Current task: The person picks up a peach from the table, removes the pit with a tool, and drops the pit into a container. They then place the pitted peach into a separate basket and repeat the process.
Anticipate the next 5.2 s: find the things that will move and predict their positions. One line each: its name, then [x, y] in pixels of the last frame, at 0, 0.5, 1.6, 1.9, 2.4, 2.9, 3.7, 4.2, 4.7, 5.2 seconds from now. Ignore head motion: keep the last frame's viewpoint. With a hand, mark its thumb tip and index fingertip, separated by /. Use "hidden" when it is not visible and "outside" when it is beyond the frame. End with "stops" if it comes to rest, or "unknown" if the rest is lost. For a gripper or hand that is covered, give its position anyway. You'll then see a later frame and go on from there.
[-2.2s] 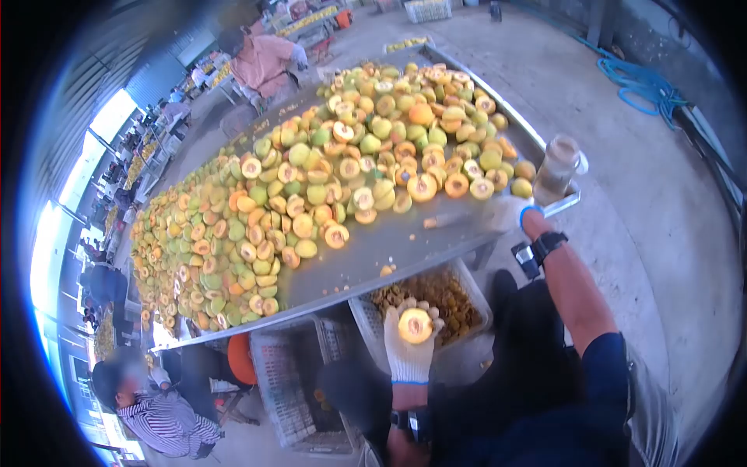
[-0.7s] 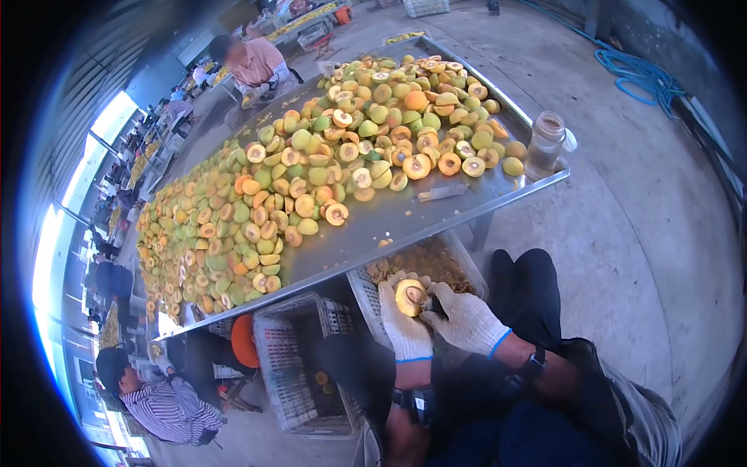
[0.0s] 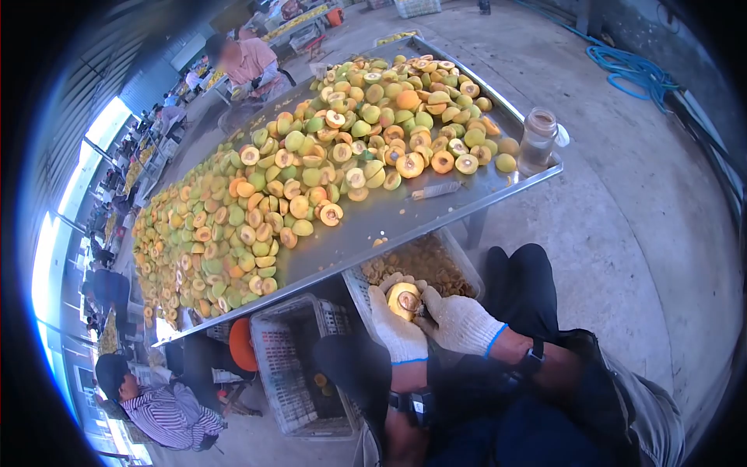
small yellow peach half: [403, 300] [406, 299] [399, 294] [404, 294] [406, 288] [410, 287] [413, 293] stops
left hand: [372, 290]/[395, 280] [368, 289]/[402, 275] [373, 282]/[398, 273] [376, 272]/[402, 270] [377, 270]/[408, 266] [379, 276]/[407, 266] [375, 266]/[415, 272] [398, 273]/[424, 276] [393, 274]/[419, 275] [395, 274]/[421, 269]
right hand: [418, 319]/[430, 301] [417, 323]/[429, 298] [411, 318]/[419, 292] [415, 316]/[425, 294] [417, 309]/[429, 294] [418, 314]/[423, 306] [417, 326]/[423, 329] [425, 315]/[433, 335] [425, 317]/[434, 313] [425, 314]/[433, 307]

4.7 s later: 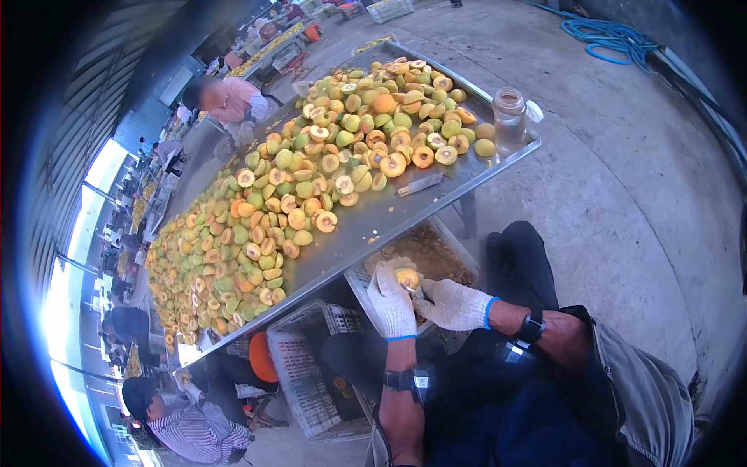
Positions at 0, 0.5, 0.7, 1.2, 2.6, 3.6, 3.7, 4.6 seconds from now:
small yellow peach half: [406, 279] [404, 280] [403, 286] [405, 285] [413, 293] [417, 296] [417, 295] [423, 287]
dark slim pitting knife: [419, 292] [417, 291] [416, 296] hidden [424, 305] [430, 308] [430, 307] [434, 301]
peach pit with yellow flesh: hidden [407, 280] [405, 287] hidden [414, 296] hidden hidden hidden
left hand: [378, 264]/[405, 263] [380, 264]/[406, 257] [375, 267]/[404, 263] [378, 267]/[405, 269] [389, 269]/[411, 273] [383, 271]/[415, 287] [384, 271]/[416, 286] [397, 266]/[426, 270]
right hand: [413, 301]/[424, 298] [415, 300]/[424, 292] [416, 305]/[426, 293] [416, 307]/[425, 296] [425, 315]/[435, 301] [426, 323]/[439, 329] [427, 322]/[438, 330] [430, 310]/[438, 303]

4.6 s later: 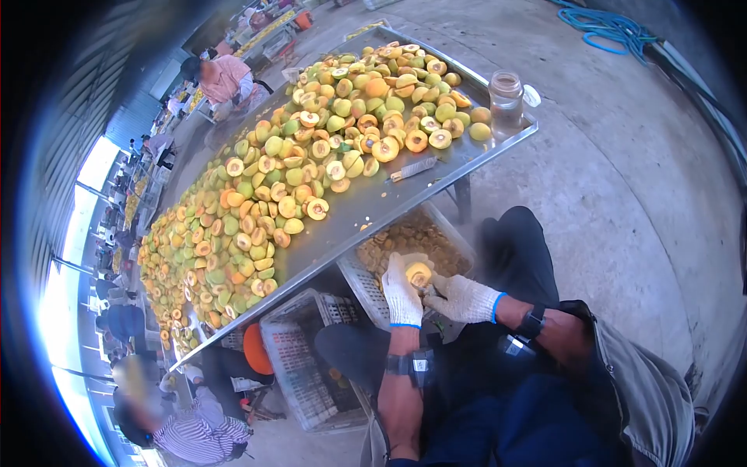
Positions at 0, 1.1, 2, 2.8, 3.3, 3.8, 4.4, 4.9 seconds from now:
small yellow peach half: [418, 276] [405, 275] [283, 371] hidden hidden hidden hidden hidden
pitting tool with pale wrapped handle: [413, 169] [413, 169] [413, 169] [413, 169] [413, 169] [413, 169] [410, 182] [437, 155]
dark slim pitting knife: [430, 290] [421, 290] [415, 272] [421, 268] [429, 272] hidden hidden hidden
peach pit with yellow flesh: hidden [413, 284] [403, 270] [403, 263] [414, 282] hidden hidden hidden
left hand: [391, 254]/[421, 257] [372, 262]/[406, 254] [271, 363]/[269, 356] [415, 262]/[400, 254] [407, 273]/[413, 266] [404, 254]/[408, 255] [375, 152]/[366, 155] [397, 153]/[377, 145]
right hand: [426, 299]/[434, 292] [424, 296]/[432, 308] [412, 280]/[422, 276] [424, 272]/[418, 257] [441, 274]/[434, 267] [456, 156]/[453, 156] [401, 177]/[409, 175] [431, 160]/[433, 150]

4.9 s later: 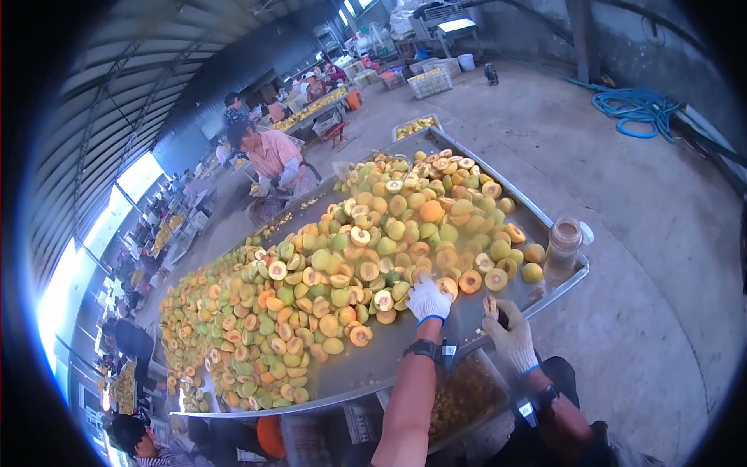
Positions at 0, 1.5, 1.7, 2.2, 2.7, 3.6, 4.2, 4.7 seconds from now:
large orange-yellow peach half: [445, 288] [391, 429] [389, 432] [380, 435] [353, 451] [339, 429] [356, 435] [390, 428]
pitting tool with pale wrapped handle: [493, 314] [452, 418] [497, 443] [515, 465] [418, 395] [425, 463] [414, 449] [407, 432]
brown peach pit: hidden [388, 429] [386, 433] [378, 436] [350, 452] [337, 430] [357, 437] [394, 427]
left hand: [448, 291]/[429, 279] [363, 429]/[386, 413] [361, 433]/[385, 414] [353, 435]/[373, 413] [323, 452]/[345, 434] [312, 428]/[333, 411] [327, 435]/[346, 414] [360, 427]/[384, 408]
right hand: [486, 320]/[490, 308] [450, 438]/[455, 413] [488, 463]/[492, 448] outside [408, 414]/[409, 408] outside/[419, 463] [414, 458]/[414, 456] [410, 445]/[418, 428]

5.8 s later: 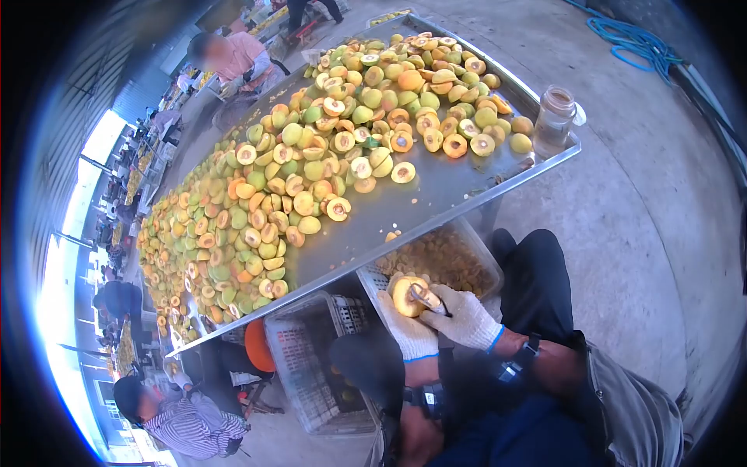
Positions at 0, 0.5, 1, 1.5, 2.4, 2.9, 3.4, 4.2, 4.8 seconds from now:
large orange-yellow peach half: [410, 295] [408, 295] [411, 298] [409, 301] [415, 297] [419, 294] [426, 295] [430, 290] [437, 295]
pitting tool with pale wrapped handle: [430, 300] [424, 298] [427, 303] [423, 309] [429, 310] [433, 310] [441, 311] [443, 309] [447, 310]
brown peach pit: [414, 293] [414, 293] [417, 296] [413, 301] [421, 303] [424, 305] hidden hidden hidden
left hand: [378, 295]/[400, 278] [374, 294]/[396, 278] [389, 288]/[401, 278] [386, 294]/[400, 282] [392, 291]/[408, 278] [386, 276]/[419, 274] [394, 279]/[429, 277] [402, 266]/[433, 272] [424, 276]/[450, 284]
right hand: [422, 315]/[427, 298] [424, 307]/[430, 298] [426, 312]/[435, 306] [422, 319]/[430, 305] [427, 320]/[426, 312] [430, 319]/[428, 314] [437, 324]/[436, 316] [437, 322]/[435, 313] [444, 325]/[440, 327]

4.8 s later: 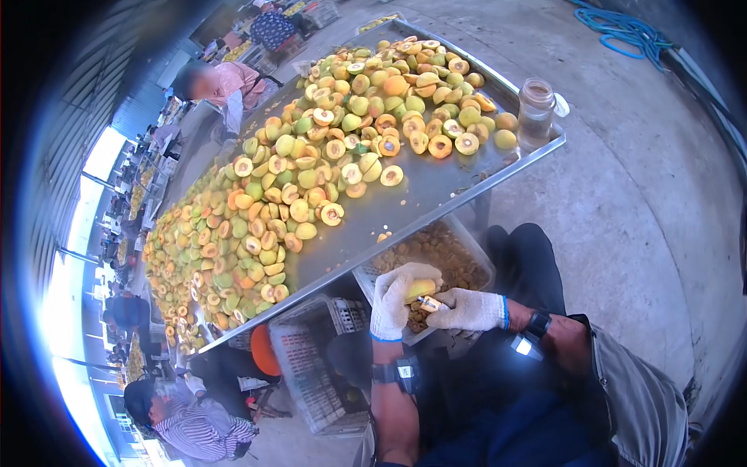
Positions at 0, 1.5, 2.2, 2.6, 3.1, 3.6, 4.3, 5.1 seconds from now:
large orange-yellow peach half: [420, 290] [425, 297] [427, 303] [426, 305] [412, 300] [418, 302] [404, 301] [385, 304]
pitting tool with pale wrapped handle: [433, 305] [435, 312] [437, 318] [437, 322] [435, 315] [435, 313] [432, 291] [444, 278]
brown peach pit: hidden hidden hidden hidden hidden [423, 305] [423, 282] hidden
left hand: [406, 272]/[433, 279] [401, 274]/[433, 284] [411, 276]/[442, 289] [399, 281]/[431, 288] [374, 294]/[402, 282] [385, 297]/[407, 288] [369, 298]/[389, 284] [370, 302]/[383, 284]
right hand: [429, 318]/[427, 322] [436, 325]/[436, 337] [431, 333]/[448, 336] [432, 337]/[448, 343] [434, 331]/[435, 322] [431, 319]/[443, 314] [425, 295]/[433, 299] [436, 283]/[441, 294]

